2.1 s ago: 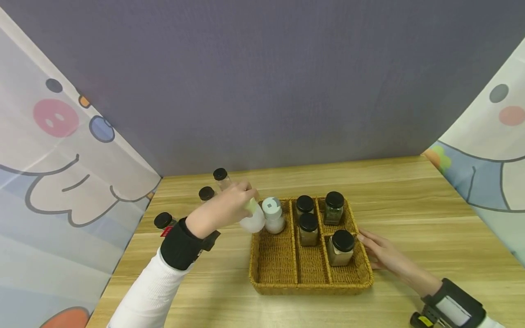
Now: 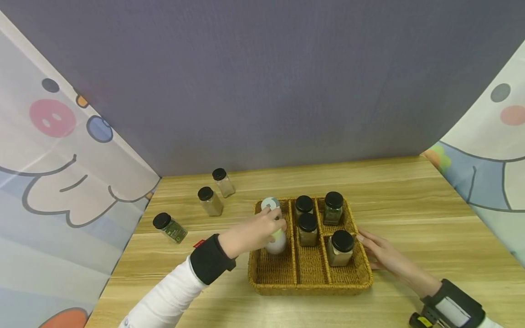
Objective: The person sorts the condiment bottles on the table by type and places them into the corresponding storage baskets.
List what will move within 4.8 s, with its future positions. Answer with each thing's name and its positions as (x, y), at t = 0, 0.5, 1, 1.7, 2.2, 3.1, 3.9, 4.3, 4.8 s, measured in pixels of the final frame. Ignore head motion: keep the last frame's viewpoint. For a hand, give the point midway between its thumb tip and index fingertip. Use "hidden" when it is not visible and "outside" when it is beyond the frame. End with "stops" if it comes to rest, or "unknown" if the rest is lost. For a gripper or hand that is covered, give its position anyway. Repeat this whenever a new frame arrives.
left hand: (279, 241) (281, 243) (280, 245) (278, 246) (279, 245) (263, 227) (218, 216) (198, 214) (178, 216)

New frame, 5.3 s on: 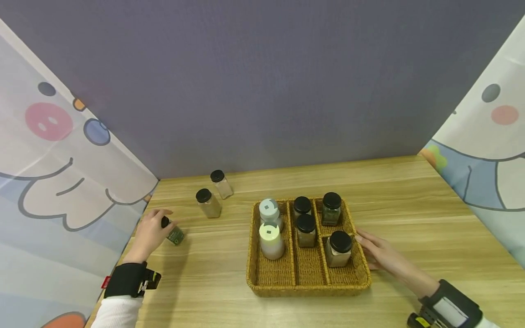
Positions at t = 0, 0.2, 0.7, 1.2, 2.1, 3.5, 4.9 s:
black-lidded jar of green herbs: (173, 232) (173, 232) (172, 231) (173, 232) (172, 230) (210, 212) (247, 192)
left hand: (167, 222) (166, 223) (163, 226) (163, 228) (164, 225) (210, 201) (250, 184)

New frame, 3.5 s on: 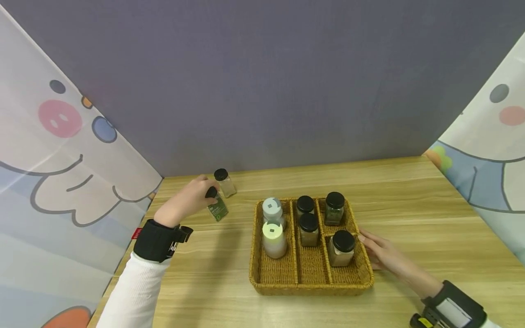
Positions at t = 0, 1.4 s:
black-lidded jar of green herbs: (217, 205) (251, 188)
left hand: (214, 199) (253, 182)

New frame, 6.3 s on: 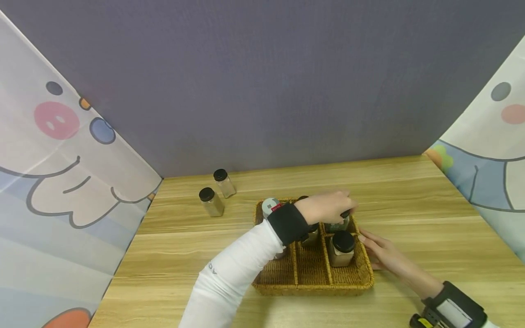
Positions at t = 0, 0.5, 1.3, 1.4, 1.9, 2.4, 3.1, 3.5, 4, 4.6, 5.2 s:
left hand: (351, 226) (350, 228) (350, 232) (349, 233) (350, 233) (350, 233) (342, 222) (326, 212) (306, 201) (280, 187) (253, 184)

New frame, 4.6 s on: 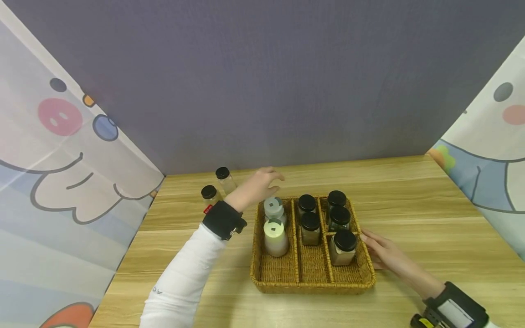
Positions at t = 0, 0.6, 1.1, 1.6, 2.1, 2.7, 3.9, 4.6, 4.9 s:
black-lidded jar of tan powder: (211, 196) (211, 196) (211, 196) (211, 196) (217, 202) (215, 202) (215, 203) (220, 199) (230, 195)
left hand: (282, 186) (255, 182) (240, 182) (227, 186) (219, 190) (213, 193) (214, 194) (224, 189) (234, 185)

